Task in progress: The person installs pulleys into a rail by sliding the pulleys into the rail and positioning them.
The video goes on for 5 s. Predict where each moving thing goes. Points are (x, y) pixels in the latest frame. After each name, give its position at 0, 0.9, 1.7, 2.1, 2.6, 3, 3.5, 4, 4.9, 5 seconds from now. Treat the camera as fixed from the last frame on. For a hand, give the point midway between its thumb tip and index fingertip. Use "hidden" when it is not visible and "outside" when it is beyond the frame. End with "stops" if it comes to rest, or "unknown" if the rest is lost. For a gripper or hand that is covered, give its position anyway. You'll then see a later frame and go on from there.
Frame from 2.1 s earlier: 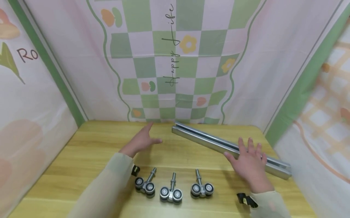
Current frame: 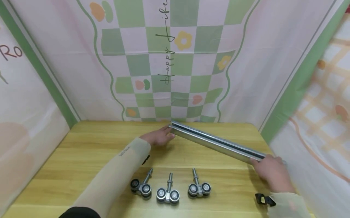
silver metal rail: (223, 147) (223, 147) (223, 146) (221, 146) (219, 147) (217, 146) (216, 146) (210, 143) (197, 139) (195, 139)
left hand: (181, 130) (181, 131) (184, 133) (183, 132) (177, 132) (176, 132) (176, 131) (171, 131) (160, 129) (158, 129)
right hand: (265, 161) (266, 161) (268, 165) (268, 163) (270, 158) (268, 156) (266, 157) (259, 153) (243, 150) (242, 149)

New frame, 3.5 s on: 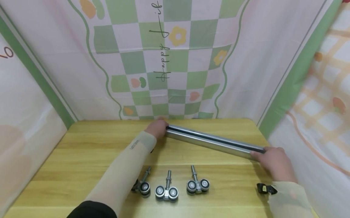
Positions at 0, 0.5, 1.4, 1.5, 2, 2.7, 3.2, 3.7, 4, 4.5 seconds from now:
silver metal rail: (214, 143) (208, 140) (195, 137) (193, 136) (187, 136) (180, 138) (177, 139) (175, 141) (174, 142) (173, 143)
left hand: (174, 129) (169, 129) (158, 127) (156, 127) (149, 129) (143, 131) (140, 134) (138, 137) (136, 138) (135, 140)
right hand: (264, 152) (257, 149) (242, 146) (240, 145) (234, 142) (228, 139) (226, 139) (225, 140) (225, 141) (224, 143)

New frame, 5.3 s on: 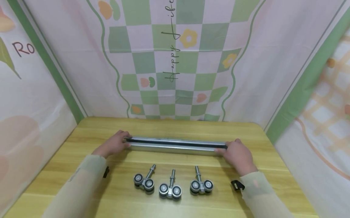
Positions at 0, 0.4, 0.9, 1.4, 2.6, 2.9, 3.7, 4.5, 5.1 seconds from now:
right hand: (228, 148) (228, 149) (227, 148) (229, 149) (214, 165) (211, 167) (207, 168) (204, 167) (204, 169)

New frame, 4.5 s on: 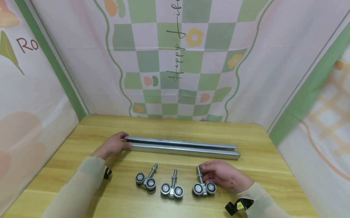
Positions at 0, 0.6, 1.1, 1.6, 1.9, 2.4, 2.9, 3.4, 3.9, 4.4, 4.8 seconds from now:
four-wheel metal pulley with bolt: (203, 185) (204, 186) (205, 187) (207, 185) (207, 184) (206, 181) (206, 179) (205, 179) (205, 178) (208, 178) (209, 177)
right hand: (207, 168) (207, 169) (207, 170) (211, 167) (212, 166) (212, 165) (213, 169) (213, 172) (213, 172) (215, 170) (217, 170)

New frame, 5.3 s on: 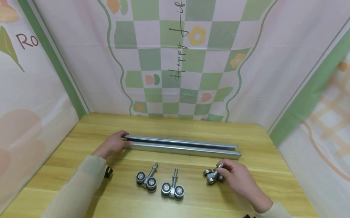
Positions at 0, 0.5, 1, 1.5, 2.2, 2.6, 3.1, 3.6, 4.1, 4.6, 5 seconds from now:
four-wheel metal pulley with bolt: (215, 175) (218, 174) (222, 173) (225, 171) (226, 170) (227, 170) (231, 169) (236, 168) (240, 167) (243, 165) (246, 165)
right hand: (223, 167) (227, 166) (231, 164) (234, 164) (235, 163) (236, 164) (240, 162) (245, 160) (249, 159) (253, 158) (256, 157)

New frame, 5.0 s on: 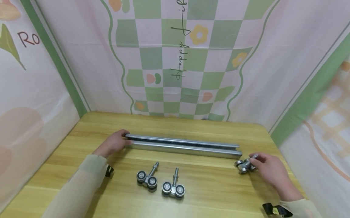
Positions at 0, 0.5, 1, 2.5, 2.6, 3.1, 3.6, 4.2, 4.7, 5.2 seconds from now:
four-wheel metal pulley with bolt: (247, 165) (248, 164) (250, 164) (259, 157) (259, 157) (256, 156) (254, 153) (248, 152) stops
right hand: (257, 157) (259, 156) (261, 157) (271, 150) (270, 150) (267, 149) (264, 146) (258, 145) stops

